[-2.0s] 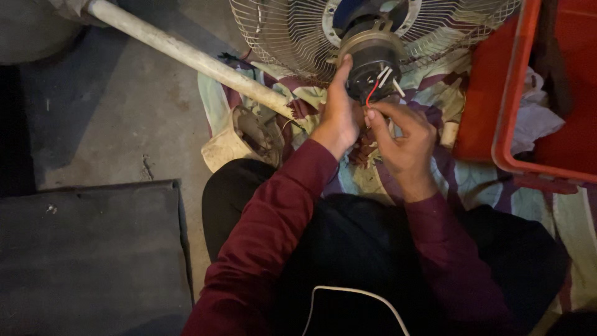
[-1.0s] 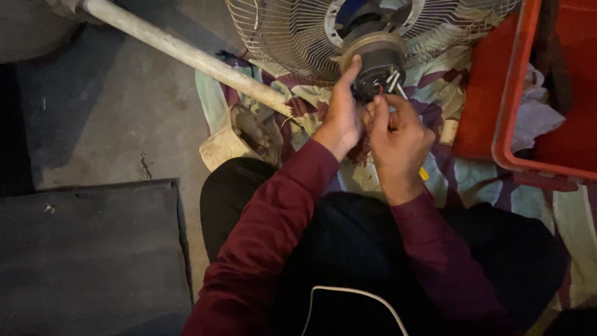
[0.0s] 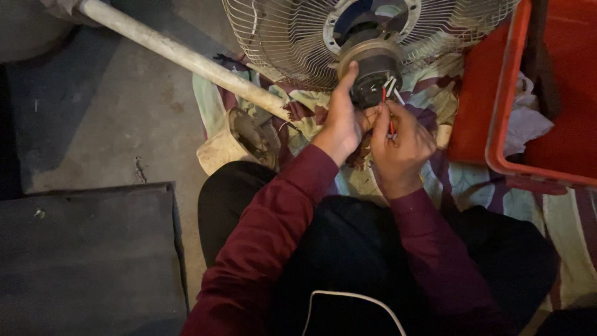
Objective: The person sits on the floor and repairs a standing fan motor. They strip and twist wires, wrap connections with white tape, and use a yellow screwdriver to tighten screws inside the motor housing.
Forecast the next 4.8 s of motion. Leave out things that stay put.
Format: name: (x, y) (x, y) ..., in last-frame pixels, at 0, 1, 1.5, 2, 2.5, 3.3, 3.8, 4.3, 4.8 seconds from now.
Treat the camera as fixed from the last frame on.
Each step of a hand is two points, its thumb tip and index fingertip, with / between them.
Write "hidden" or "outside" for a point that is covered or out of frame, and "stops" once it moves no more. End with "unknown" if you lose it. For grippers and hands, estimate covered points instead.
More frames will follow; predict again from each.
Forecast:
fan motor with wire grille: (370, 45) (373, 45) (373, 39) (369, 25) (366, 26) (365, 26) (367, 27) stops
short red wire: (384, 94) (386, 95) (407, 76) (390, 65) (389, 73) (392, 85) (393, 98) (394, 111) (394, 122)
left hand: (353, 63)/(377, 78) (359, 66)/(380, 72) (364, 56)/(390, 77) (355, 38)/(387, 62) (354, 38)/(386, 58) (353, 38)/(387, 62) (341, 45)/(383, 58) (344, 43)/(390, 60) (345, 44)/(392, 61)
right hand: (386, 107)/(394, 103) (382, 106)/(389, 107) (416, 81)/(422, 73) (390, 62)/(400, 40) (399, 49)/(403, 42) (406, 67)/(416, 53) (366, 116)/(369, 110) (394, 100)/(400, 94) (408, 93)/(415, 80)

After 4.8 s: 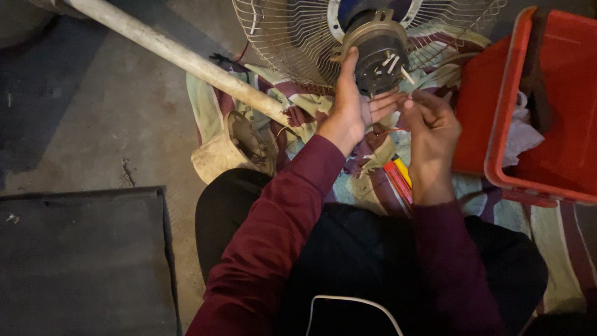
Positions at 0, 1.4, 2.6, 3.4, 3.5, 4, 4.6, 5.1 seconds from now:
fan motor with wire grille: (374, 35) (374, 38) (374, 45) (379, 46) (380, 46) (380, 46) (382, 37) (380, 35)
white cylindrical capacitor: hidden hidden (415, 149) (394, 161) (395, 160) (399, 155) (409, 111) (395, 133)
short red wire: (392, 130) (361, 191) stops
left hand: (349, 50)/(393, 70) (351, 52)/(388, 72) (355, 60)/(385, 80) (360, 61)/(386, 79) (361, 60)/(386, 79) (361, 60)/(389, 80) (361, 51)/(395, 78) (358, 54)/(386, 66)
right hand: (408, 103)/(415, 91) (412, 117)/(416, 108) (433, 115)/(417, 126) (396, 126)/(389, 135) (398, 124)/(390, 133) (406, 115)/(394, 131) (416, 76)/(414, 68) (404, 98)/(405, 88)

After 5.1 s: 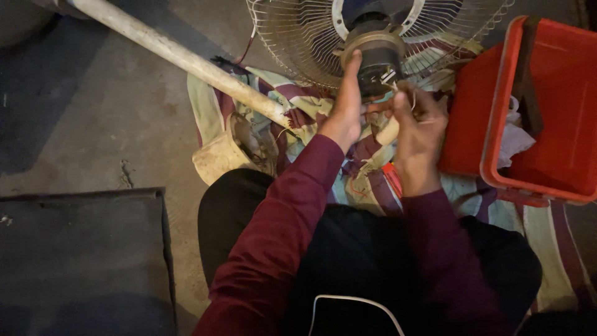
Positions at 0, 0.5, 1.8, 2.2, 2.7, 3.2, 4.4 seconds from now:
white cylindrical capacitor: (388, 132) (373, 161) (370, 131) (371, 128) stops
right hand: (397, 98)/(398, 89) (372, 119)/(374, 114) (389, 79)/(389, 86) (388, 72)/(395, 77) (379, 82)/(380, 77) (386, 75)/(394, 83) (396, 99)/(397, 100)

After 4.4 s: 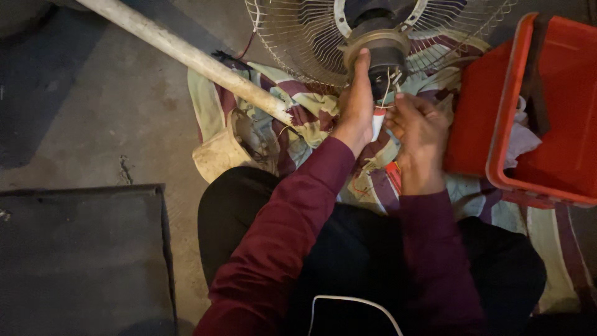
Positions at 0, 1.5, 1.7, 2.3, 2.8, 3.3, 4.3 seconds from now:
fan motor with wire grille: (377, 35) (377, 29) (378, 30) (374, 27) (382, 32) (382, 32) (398, 46)
white cylindrical capacitor: (377, 123) (382, 115) (385, 117) (399, 108) (390, 99) (391, 97) (411, 117)
left hand: (363, 52)/(380, 71) (361, 46)/(382, 52) (359, 49)/(381, 53) (358, 50)/(379, 63) (364, 50)/(387, 57) (364, 49)/(391, 56) (393, 67)/(396, 84)
right hand: (401, 96)/(402, 98) (383, 110)/(387, 102) (392, 106)/(395, 100) (410, 103)/(409, 95) (395, 94)/(414, 92) (385, 108)/(404, 93) (401, 123)/(433, 99)

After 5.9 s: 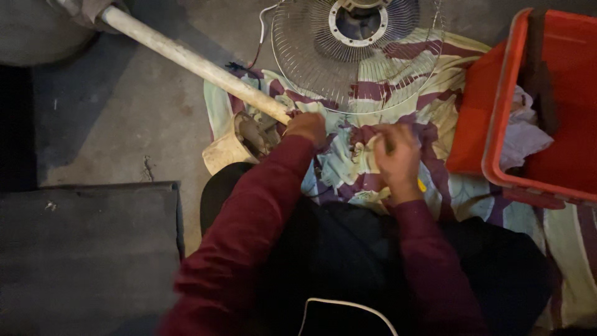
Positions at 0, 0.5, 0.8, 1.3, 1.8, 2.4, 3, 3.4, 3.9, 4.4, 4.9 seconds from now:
white plastic motor housing: (241, 145) (241, 145) (241, 145) (241, 145) (241, 145) (241, 145) (245, 141) (355, 82) (372, 115) (370, 119) (370, 131)
green and maroon striped cloth: (366, 149) (372, 134) (379, 139) (410, 154) (386, 181) stops
left hand: (323, 138)/(316, 130) (320, 132)/(316, 130) (330, 158)/(328, 156) (359, 181)/(348, 176) (376, 129)/(374, 123) (383, 127)/(386, 110) (281, 116)/(273, 107) (361, 118)/(376, 100) (365, 138)/(370, 124) (361, 121)/(362, 115) (368, 123)/(365, 117)
right hand: (380, 136)/(379, 126) (402, 141)/(399, 131) (396, 144)/(395, 134) (363, 159)/(356, 149) (380, 132)/(366, 127) (384, 143)/(368, 137) (386, 132)/(376, 133) (425, 116)/(416, 103) (388, 135)/(407, 114) (396, 131)/(398, 125) (430, 117)/(428, 116)

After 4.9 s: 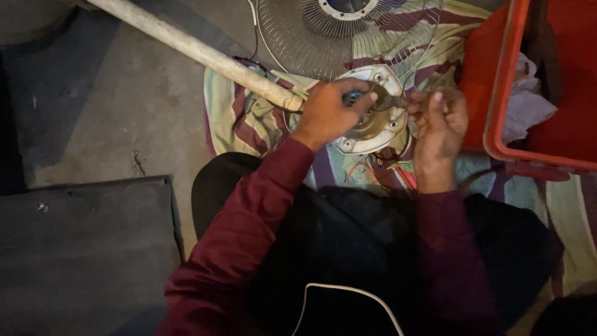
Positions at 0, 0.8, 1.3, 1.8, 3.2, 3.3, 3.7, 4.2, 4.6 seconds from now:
white plastic motor housing: (368, 109) (368, 106) (368, 108) (369, 108) (374, 99) (372, 93) (383, 130) (384, 149) (381, 159)
left hand: (369, 100)/(366, 94) (368, 94)/(383, 75) (370, 89)/(379, 70) (366, 96)/(372, 78) (337, 57)/(343, 48) (333, 53)/(340, 44) (359, 74)/(364, 67) (381, 101)/(385, 91) (387, 113)/(394, 106)
right hand: (437, 90)/(435, 89) (429, 95)/(428, 85) (394, 108)/(397, 100) (393, 116)/(403, 96) (410, 110)/(399, 102) (390, 123)/(383, 109) (411, 109)/(389, 97) (406, 115)/(387, 105) (402, 116)/(386, 106)

